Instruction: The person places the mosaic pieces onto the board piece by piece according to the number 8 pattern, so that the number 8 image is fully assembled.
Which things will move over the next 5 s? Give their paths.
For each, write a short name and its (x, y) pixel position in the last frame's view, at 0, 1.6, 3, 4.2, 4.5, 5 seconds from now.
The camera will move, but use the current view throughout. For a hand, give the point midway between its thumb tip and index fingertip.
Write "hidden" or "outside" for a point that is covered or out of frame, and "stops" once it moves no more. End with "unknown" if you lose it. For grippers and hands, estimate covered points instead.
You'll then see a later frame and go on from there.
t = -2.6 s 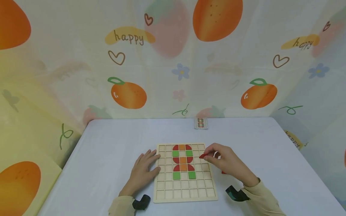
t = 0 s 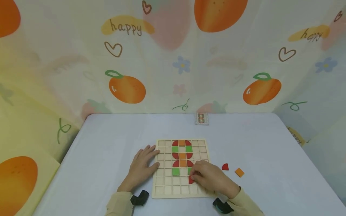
red quarter-circle mosaic piece: (225, 167) (225, 167) (225, 167) (215, 158) (206, 157) (188, 161)
right hand: (188, 177) (192, 169) (222, 167) (209, 156) (202, 158) (186, 161)

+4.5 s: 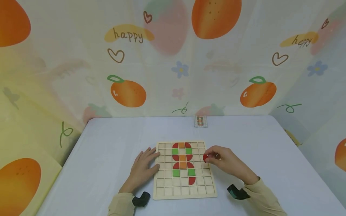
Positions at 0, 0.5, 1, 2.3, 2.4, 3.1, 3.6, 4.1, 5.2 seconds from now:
red quarter-circle mosaic piece: (205, 158) (188, 162) (180, 170) (176, 181) stops
right hand: (201, 159) (186, 163) (178, 169) (175, 178) (174, 179) (173, 182) (184, 171) (211, 156) (233, 168)

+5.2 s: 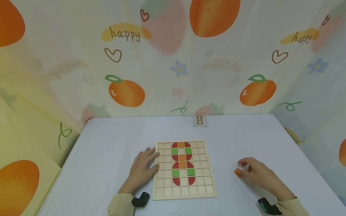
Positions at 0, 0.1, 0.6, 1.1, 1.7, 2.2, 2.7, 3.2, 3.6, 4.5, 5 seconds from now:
orange square mosaic piece: (238, 172) (238, 172) (238, 171) (236, 169) (227, 157) (214, 147) (202, 146) (191, 152) (184, 161) (184, 177) (184, 181)
right hand: (233, 167) (232, 168) (231, 171) (230, 169) (222, 155) (211, 147) (200, 145) (188, 150) (182, 160) (180, 174) (180, 178)

